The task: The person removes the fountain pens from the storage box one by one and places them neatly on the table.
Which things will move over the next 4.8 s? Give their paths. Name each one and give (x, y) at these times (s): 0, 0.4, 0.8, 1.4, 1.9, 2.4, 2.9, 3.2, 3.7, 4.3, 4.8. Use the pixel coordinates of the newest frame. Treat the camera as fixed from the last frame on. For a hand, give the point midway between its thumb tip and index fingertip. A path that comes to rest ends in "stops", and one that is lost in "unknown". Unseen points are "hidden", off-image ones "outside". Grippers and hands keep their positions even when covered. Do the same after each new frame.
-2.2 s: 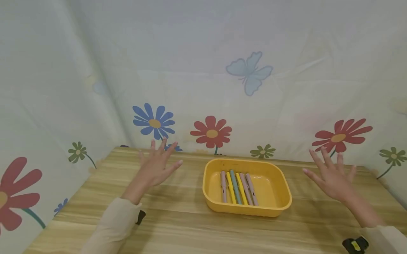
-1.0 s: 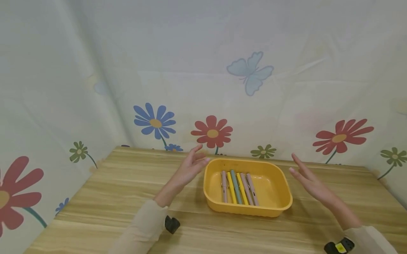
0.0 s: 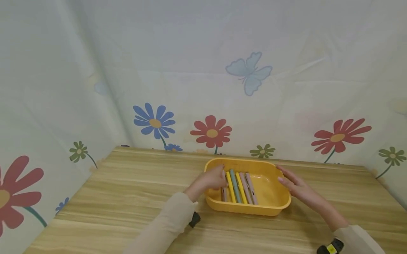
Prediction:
light purple fountain pen: (225, 190) (225, 190) (224, 191) (226, 185) (223, 179) (213, 172) (197, 166) (192, 168) (191, 173) (190, 177) (189, 179)
left hand: (223, 178) (220, 185) (220, 187) (223, 184) (222, 174) (213, 162) (198, 159) (193, 162) (190, 167) (190, 174) (189, 175)

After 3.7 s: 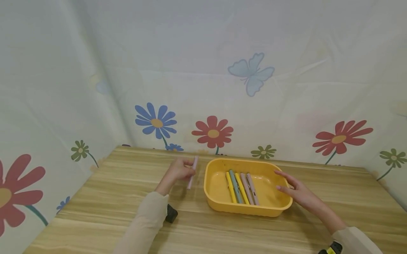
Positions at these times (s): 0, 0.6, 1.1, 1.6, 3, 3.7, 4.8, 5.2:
light purple fountain pen: (193, 173) (192, 177) (191, 179) stops
left hand: (192, 168) (191, 174) (190, 175) (190, 174) (204, 165) (223, 173) (229, 190) (229, 191)

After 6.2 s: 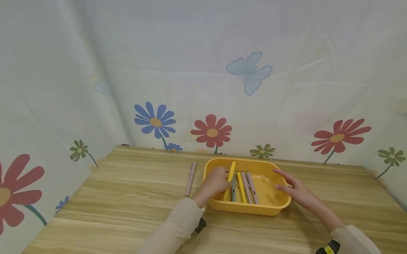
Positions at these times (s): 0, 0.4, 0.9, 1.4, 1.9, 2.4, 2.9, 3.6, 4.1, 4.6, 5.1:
yellow fountain pen: (229, 181) (227, 177) (219, 170) (205, 165) (190, 165) (184, 168) (182, 173) (183, 176) stops
left hand: (227, 179) (225, 173) (217, 165) (203, 161) (190, 160) (184, 163) (181, 169) stops

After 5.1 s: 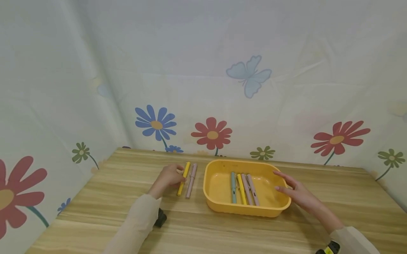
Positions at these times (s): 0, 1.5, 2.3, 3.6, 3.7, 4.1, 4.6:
left hand: (181, 174) (219, 171) (234, 180) (231, 187) (231, 186) (227, 184) (225, 186)

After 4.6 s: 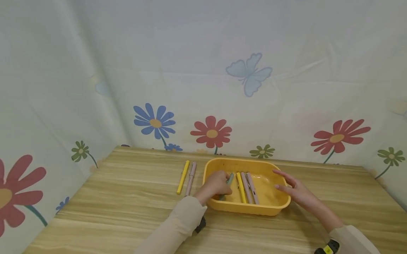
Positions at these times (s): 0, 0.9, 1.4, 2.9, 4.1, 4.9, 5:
teal fountain pen: (226, 186) (225, 173) (211, 168) (176, 171) (174, 177) stops
left hand: (225, 185) (223, 167) (209, 162) (176, 165) (173, 171) stops

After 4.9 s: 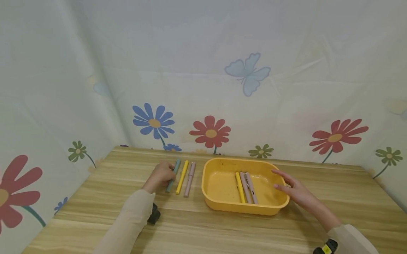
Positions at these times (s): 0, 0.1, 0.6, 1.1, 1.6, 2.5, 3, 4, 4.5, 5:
yellow fountain pen: (240, 187) (240, 187) (240, 187) (240, 187) (240, 187) (240, 187) (240, 187) (239, 186) (238, 185) (234, 180)
left hand: (171, 172) (170, 172) (172, 166) (183, 163) (196, 163) (228, 173) (235, 179) (234, 189) (231, 188) (231, 176)

